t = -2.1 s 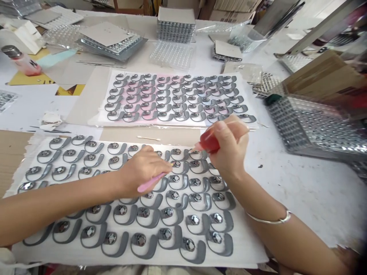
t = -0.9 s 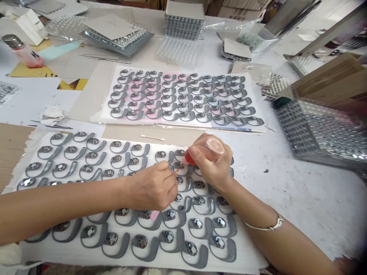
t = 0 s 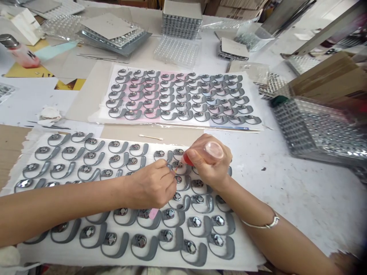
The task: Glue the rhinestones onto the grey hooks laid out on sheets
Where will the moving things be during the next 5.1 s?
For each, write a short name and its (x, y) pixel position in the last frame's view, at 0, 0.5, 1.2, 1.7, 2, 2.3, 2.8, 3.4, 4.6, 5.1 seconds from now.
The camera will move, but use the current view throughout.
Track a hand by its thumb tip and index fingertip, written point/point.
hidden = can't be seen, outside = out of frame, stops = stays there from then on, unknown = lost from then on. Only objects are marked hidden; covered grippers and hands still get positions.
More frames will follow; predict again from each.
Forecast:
red glue squeeze bottle: (202, 154) (206, 152) (210, 153) (207, 154) (212, 154) (211, 153) (208, 153) (209, 157) (207, 163) (206, 162)
pink tweezers: (161, 196) (161, 196) (161, 196) (161, 196) (161, 197) (161, 196) (161, 196) (160, 193) (157, 167) (157, 167)
left hand: (176, 179)/(167, 186) (175, 178)/(166, 186) (175, 178)/(167, 185) (175, 177)/(167, 185) (176, 178)/(168, 185) (175, 177)/(168, 184) (175, 177)/(167, 185) (173, 175)/(170, 183) (170, 168)/(174, 172) (170, 168)/(175, 172)
right hand: (188, 148)/(192, 156) (191, 146)/(190, 160) (195, 148)/(197, 157) (192, 149)/(193, 158) (196, 148)/(196, 157) (196, 147)/(196, 161) (193, 148)/(194, 160) (191, 152)/(196, 158) (189, 158)/(194, 163) (189, 158)/(193, 163)

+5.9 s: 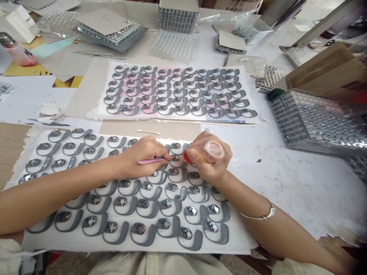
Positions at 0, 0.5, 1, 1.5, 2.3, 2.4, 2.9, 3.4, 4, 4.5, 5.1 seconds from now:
red glue squeeze bottle: (204, 152) (246, 129) (269, 132) (224, 150) (213, 154) (205, 158) (232, 152) (251, 137) (256, 136) (250, 136) hidden
pink tweezers: (154, 160) (154, 163) (151, 181) (154, 167) (153, 154) (152, 155) (135, 144) (177, 152) (180, 139) (178, 150) (177, 138)
left hand: (166, 160)/(170, 164) (165, 162)/(170, 164) (162, 173)/(169, 173) (165, 166)/(171, 167) (164, 163)/(168, 160) (164, 162)/(167, 159) (155, 145)/(154, 157) (183, 157)/(180, 154) (180, 150)/(172, 151) (173, 163)/(168, 159) (176, 149)/(170, 142)
right hand: (187, 148)/(191, 153) (249, 112)/(241, 127) (275, 115)/(249, 127) (230, 131)/(226, 139) (217, 137)/(211, 143) (211, 140)/(208, 145) (253, 133)/(233, 143) (276, 113)/(251, 132) (287, 113)/(260, 128) (272, 115)/(252, 128) unknown

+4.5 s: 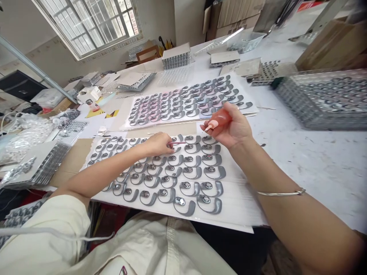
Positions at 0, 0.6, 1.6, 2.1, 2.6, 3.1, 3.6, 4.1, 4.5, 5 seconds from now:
red glue squeeze bottle: (221, 120) hidden (200, 123) (186, 132) (180, 139) stops
pink tweezers: (176, 143) (175, 135) (148, 158) (154, 171) (157, 179) (160, 183) stops
left hand: (173, 152)/(170, 151) (175, 142)/(172, 139) (160, 153)/(165, 152) (161, 160)/(166, 160) (164, 165)/(166, 167) (165, 171)/(168, 169) (166, 170)/(168, 170) (165, 170)/(168, 170) stops

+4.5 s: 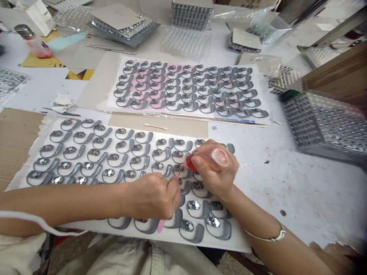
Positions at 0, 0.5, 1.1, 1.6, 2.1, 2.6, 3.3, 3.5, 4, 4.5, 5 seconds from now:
red glue squeeze bottle: (208, 160) (209, 160) (210, 159) (210, 163) (213, 167) (214, 172) (213, 172) (213, 171) (212, 172) (210, 171) (293, 150)
pink tweezers: (166, 208) (166, 208) (166, 208) (166, 209) (165, 205) (162, 199) (158, 189) (158, 187) (158, 184) (158, 183) (161, 181)
left hand: (172, 187)/(173, 188) (171, 187)/(172, 189) (171, 187)/(172, 188) (172, 189)/(173, 188) (170, 183)/(174, 184) (167, 181)/(168, 183) (167, 177)/(171, 179) (167, 176)/(170, 178) (168, 175)/(170, 178) (168, 176)/(172, 178) (170, 177)/(174, 180)
right hand: (191, 155)/(197, 159) (194, 155)/(198, 160) (194, 154)/(198, 159) (194, 157)/(198, 161) (193, 162)/(199, 167) (194, 165)/(201, 169) (194, 165)/(200, 170) (195, 166)/(201, 169) (195, 166)/(198, 170) (193, 166)/(196, 170) (315, 133)/(276, 149)

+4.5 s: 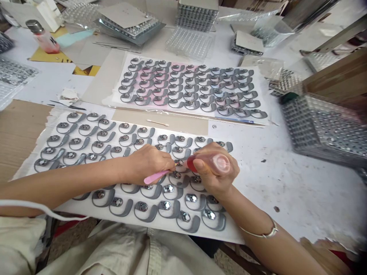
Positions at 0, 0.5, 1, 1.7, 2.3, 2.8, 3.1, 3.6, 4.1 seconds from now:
red glue squeeze bottle: (209, 163) (284, 143) (241, 156) (205, 164) (203, 166) (203, 170) (204, 172) (213, 174) (207, 172)
pink tweezers: (158, 175) (161, 173) (154, 202) (156, 210) stops
left hand: (168, 169)/(172, 171) (171, 170)/(174, 172) (168, 190)/(173, 192) (163, 190)/(163, 194) (163, 190)/(163, 195) (164, 191)/(166, 194) (167, 191)/(166, 193) (164, 191)/(163, 195) (163, 191)/(162, 195)
right hand: (193, 158)/(196, 162) (304, 127)/(270, 142) (238, 146)/(224, 153) (191, 158)/(193, 166) (189, 160)/(191, 169) (187, 165)/(193, 171) (187, 167)/(193, 172) (194, 167)/(198, 174) (191, 167)/(194, 173)

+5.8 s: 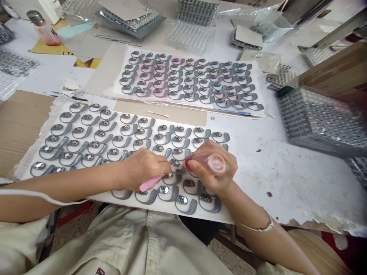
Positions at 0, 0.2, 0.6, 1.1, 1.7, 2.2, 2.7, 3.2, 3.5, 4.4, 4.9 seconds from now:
red glue squeeze bottle: (206, 163) (206, 164) (206, 164) (206, 165) (204, 163) (204, 162) (226, 151) (255, 134) (264, 128) (270, 132) (261, 135)
pink tweezers: hidden (154, 180) (153, 180) (153, 178) (153, 172) (152, 170) (154, 171) (123, 201) (109, 216) (108, 197) (106, 196)
right hand: (188, 159)/(191, 163) (188, 159)/(192, 162) (188, 159)/(193, 162) (188, 161)/(192, 163) (187, 160)/(190, 163) (186, 159)/(190, 162) (226, 141)/(220, 149) (275, 119)/(250, 136) (283, 112)/(260, 127) (276, 118)/(273, 127) (270, 120)/(267, 128)

